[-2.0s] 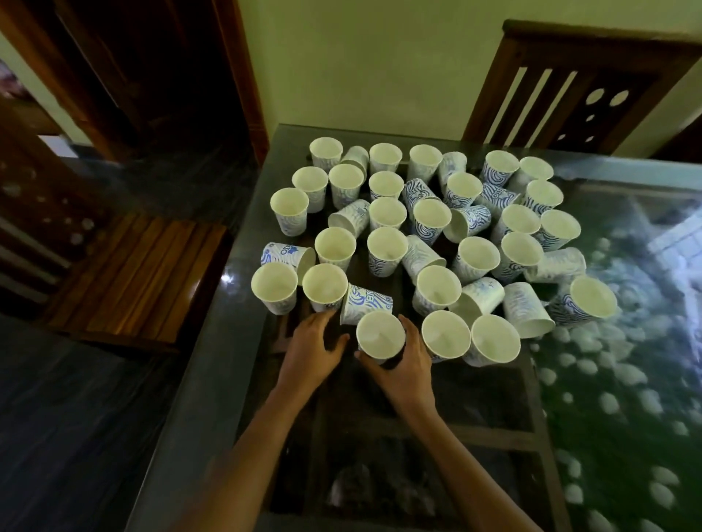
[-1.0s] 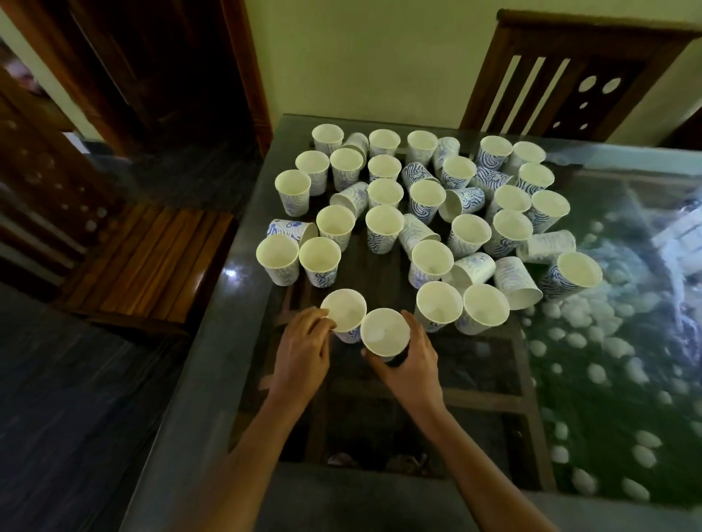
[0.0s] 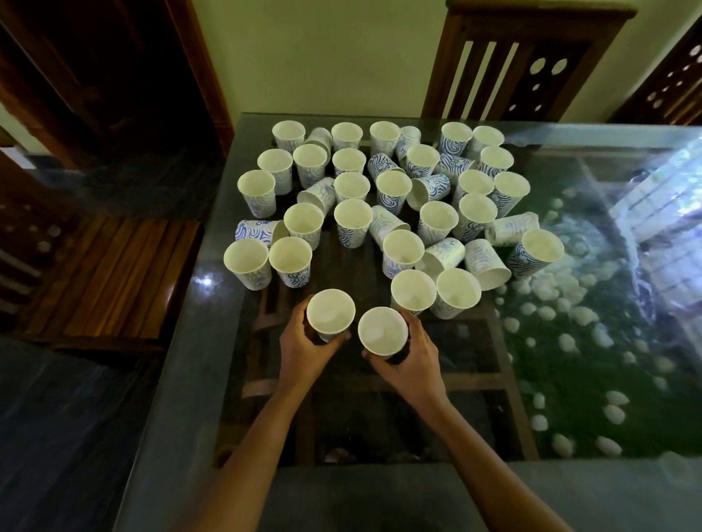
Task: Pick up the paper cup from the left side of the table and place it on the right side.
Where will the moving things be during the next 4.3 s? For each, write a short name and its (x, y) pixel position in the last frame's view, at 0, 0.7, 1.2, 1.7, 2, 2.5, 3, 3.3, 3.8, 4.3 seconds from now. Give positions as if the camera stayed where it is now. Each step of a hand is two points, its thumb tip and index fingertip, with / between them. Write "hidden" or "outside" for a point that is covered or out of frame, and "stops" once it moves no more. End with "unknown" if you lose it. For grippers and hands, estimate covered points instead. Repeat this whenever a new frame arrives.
blue-patterned paper cup: (383, 333) (601, 402) outside outside outside outside outside stops
blue-patterned paper cup: (330, 315) (543, 366) outside outside outside outside outside outside stops
left hand: (348, 334)/(314, 295) (562, 398)/(527, 339) outside outside outside outside outside outside outside outside/(526, 519)
right hand: (363, 353)/(397, 305) (594, 423)/(639, 387) outside outside outside outside outside outside outside (672, 522)/(662, 449)

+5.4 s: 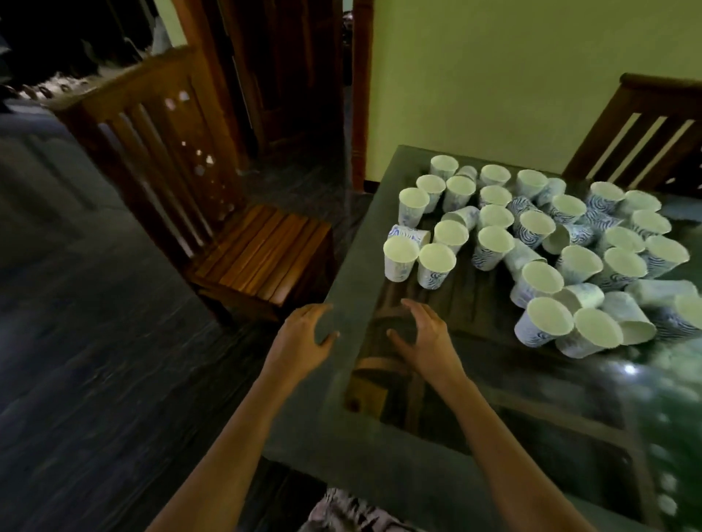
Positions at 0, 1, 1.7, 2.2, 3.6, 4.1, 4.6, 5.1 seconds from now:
blue-patterned paper cup: (399, 258) (400, 257) (391, 260) (390, 265) outside outside outside outside
blue-patterned paper cup: (434, 265) (438, 268) (441, 280) (437, 275) outside outside outside outside
left hand: (339, 331)/(331, 299) (402, 271)/(396, 242) (395, 271)/(385, 245) (392, 275)/(383, 250) outside outside outside outside
right hand: (388, 329)/(400, 297) (413, 269)/(455, 258) (419, 281)/(454, 273) (414, 267)/(452, 258) outside outside outside outside

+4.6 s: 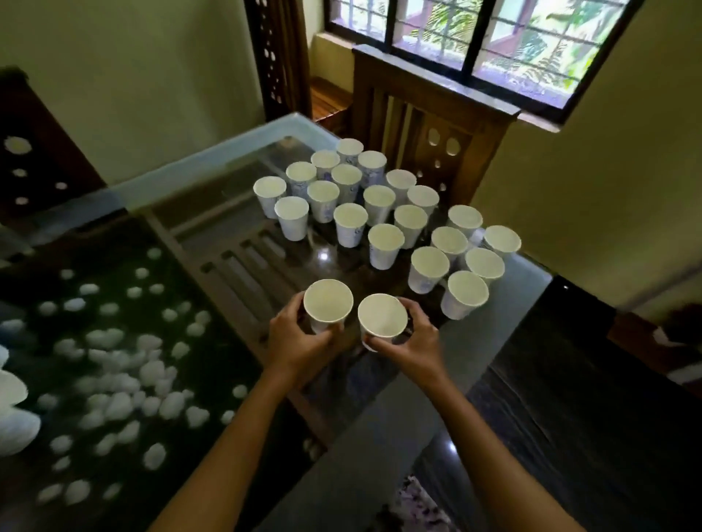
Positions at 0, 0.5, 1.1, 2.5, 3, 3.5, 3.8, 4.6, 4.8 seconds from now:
blue-patterned paper cup: (328, 305) (315, 245) stops
blue-patterned paper cup: (382, 319) (358, 273) (355, 270) stops
left hand: (345, 324)/(320, 292) (330, 257)/(306, 236) (330, 253)/(310, 232) outside outside outside outside outside outside
right hand: (365, 339)/(390, 301) (342, 279)/(366, 252) (337, 271)/(363, 251) outside/(212, 523) outside outside outside outside outside

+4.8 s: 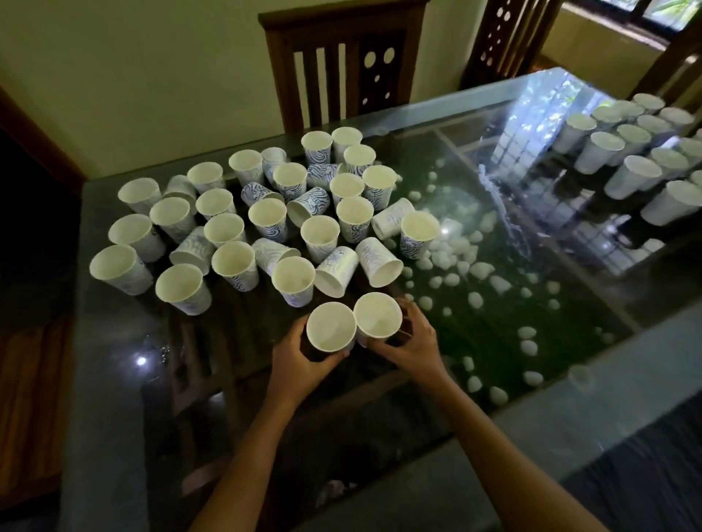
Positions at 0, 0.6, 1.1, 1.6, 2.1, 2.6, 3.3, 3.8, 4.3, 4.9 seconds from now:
blue-patterned paper cup: (331, 329) (541, 307) outside outside outside outside outside hidden hidden hidden
blue-patterned paper cup: (377, 318) (615, 329) outside outside outside outside outside hidden hidden hidden
blue-patterned paper cup: (337, 271) (337, 271) (337, 271) (337, 271) (337, 271) (337, 271) (337, 271) (337, 271) (358, 283) (357, 287)
left hand: (348, 349)/(322, 312) (562, 336)/(535, 289) outside outside outside outside/(693, 223) (586, 339)/(563, 299) (381, 361)/(350, 330) (310, 326)/(277, 301) (318, 292)/(270, 276)
right hand: (362, 341)/(387, 301) (597, 347)/(636, 315) outside outside outside outside (658, 335)/(655, 292) (435, 332)/(421, 289) (365, 314)/(353, 274) (367, 299)/(338, 262)

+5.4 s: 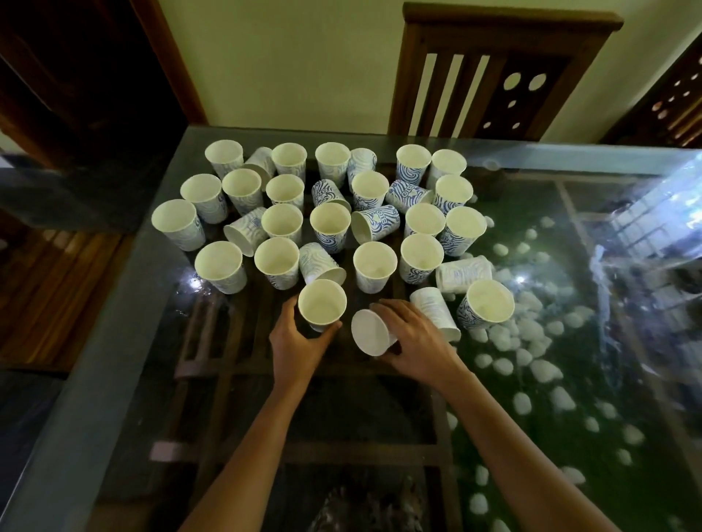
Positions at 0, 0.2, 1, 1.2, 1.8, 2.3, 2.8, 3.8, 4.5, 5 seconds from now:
blue-patterned paper cup: (322, 306) (322, 310) (355, 354) (360, 359) (362, 356) (358, 351) (363, 365) (641, 372) outside outside
blue-patterned paper cup: (375, 331) (382, 325) (410, 377) (414, 389) (421, 392) (421, 392) (421, 389) outside outside outside
blue-patterned paper cup: (435, 314) (435, 314) (435, 314) (435, 314) (408, 331) (419, 336) stops
left hand: (338, 322)/(303, 294) (338, 328)/(302, 299) (371, 379)/(342, 339) (376, 387)/(345, 345) (378, 383)/(348, 338) (374, 375)/(344, 333) (377, 390)/(348, 348) (655, 404)/(623, 351) outside outside/(687, 228)
right hand: (373, 357)/(370, 302) (370, 351)/(391, 300) (392, 410)/(426, 357) (400, 423)/(434, 364) (427, 352)/(429, 325) (445, 324)/(439, 316) (406, 423)/(444, 363) (698, 418)/outside outside outside

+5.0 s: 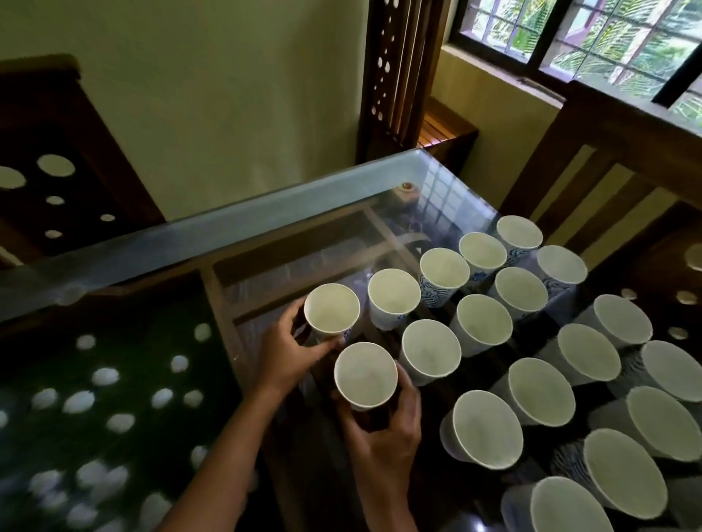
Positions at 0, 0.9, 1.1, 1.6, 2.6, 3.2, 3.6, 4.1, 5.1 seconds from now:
blue-patterned paper cup: outside outside outside outside outside outside outside (443, 529) outside
left hand: (347, 343)/(318, 300) outside outside outside outside outside outside/(292, 494) outside/(415, 458) outside
right hand: (335, 397)/(388, 361) outside outside outside outside outside outside/(432, 522) outside outside

